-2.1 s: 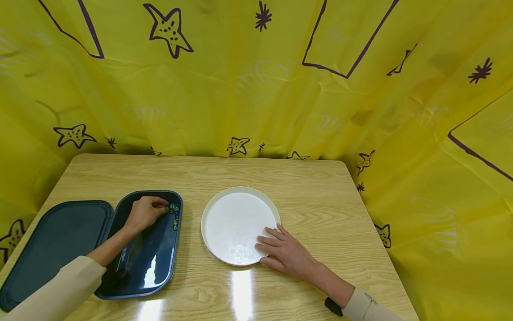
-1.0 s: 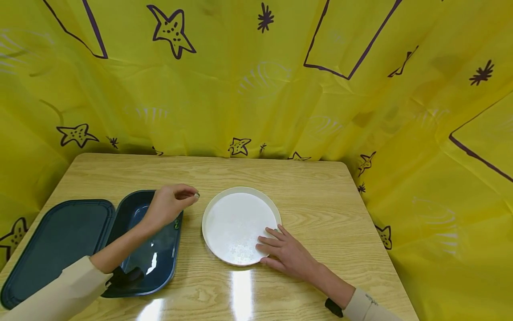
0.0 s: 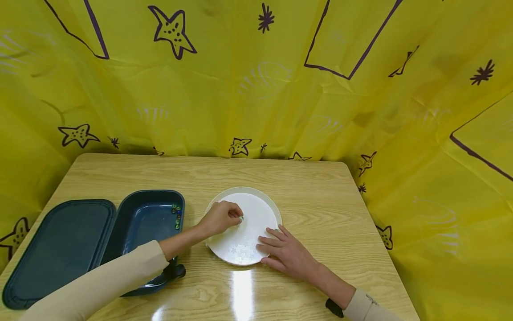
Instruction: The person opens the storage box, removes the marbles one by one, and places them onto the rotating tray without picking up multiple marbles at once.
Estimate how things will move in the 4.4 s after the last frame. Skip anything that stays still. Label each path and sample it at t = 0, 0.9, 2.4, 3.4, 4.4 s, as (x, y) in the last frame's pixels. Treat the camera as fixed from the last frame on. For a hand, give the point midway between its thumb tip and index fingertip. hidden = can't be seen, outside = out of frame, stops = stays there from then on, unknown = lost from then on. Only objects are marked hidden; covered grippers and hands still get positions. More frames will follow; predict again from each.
green glass marble: (241, 218) (242, 220) (241, 239) stops
left hand: (244, 220) (244, 222) (189, 199) (177, 207) (179, 207)

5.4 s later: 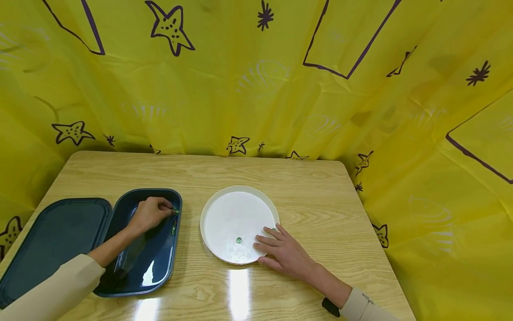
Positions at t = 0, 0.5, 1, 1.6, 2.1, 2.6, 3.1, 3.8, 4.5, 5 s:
amber glass marble: hidden (171, 207) (177, 195) (209, 200) (226, 208) (237, 209) (238, 207) (239, 208) (241, 213) (241, 213)
left hand: (175, 211) (174, 206) (180, 196) (212, 201) (230, 209) (240, 212) (239, 209) (241, 210) (232, 203) (206, 202)

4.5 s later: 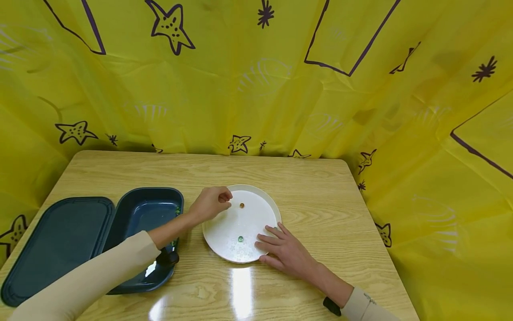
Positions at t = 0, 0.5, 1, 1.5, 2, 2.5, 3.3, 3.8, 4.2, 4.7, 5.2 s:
yellow-green glass marble: hidden (172, 243) (172, 243) (172, 243) (171, 244) (171, 247) (170, 231) (177, 205) (201, 201) (225, 207) (236, 212)
left hand: (234, 202) (207, 201) (183, 218) (177, 234) (177, 245) (178, 247) (174, 234) (181, 207) (205, 202) (229, 209) (238, 215)

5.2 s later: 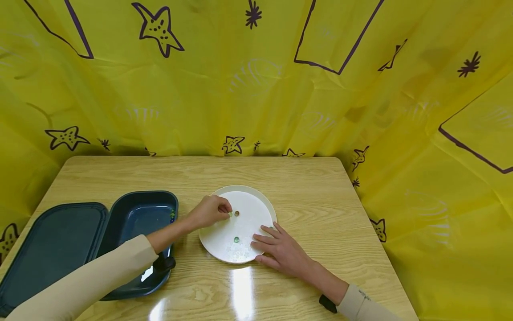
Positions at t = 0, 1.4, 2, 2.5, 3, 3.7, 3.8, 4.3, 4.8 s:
left hand: (233, 215) (235, 214) (208, 207) (182, 212) (176, 223) (173, 238) stops

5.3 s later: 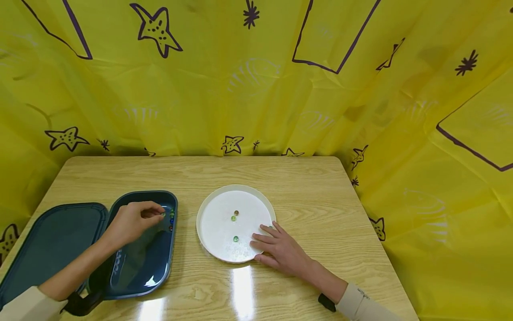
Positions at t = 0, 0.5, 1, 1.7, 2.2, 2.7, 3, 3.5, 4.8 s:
yellow-green glass marble: (163, 215) (190, 202) (219, 202) (230, 210) stops
left hand: (167, 216) (194, 203) (223, 204) (232, 212) (234, 214) (237, 213) (234, 211) (221, 196) (173, 224)

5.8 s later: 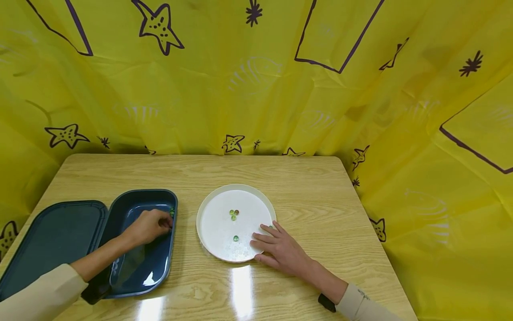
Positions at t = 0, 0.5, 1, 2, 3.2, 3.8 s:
dark glass marble: (171, 226) (169, 226) (172, 206) (225, 200) (236, 203) (236, 206)
left hand: (174, 230) (172, 228) (175, 208) (229, 203) (237, 206) (239, 208)

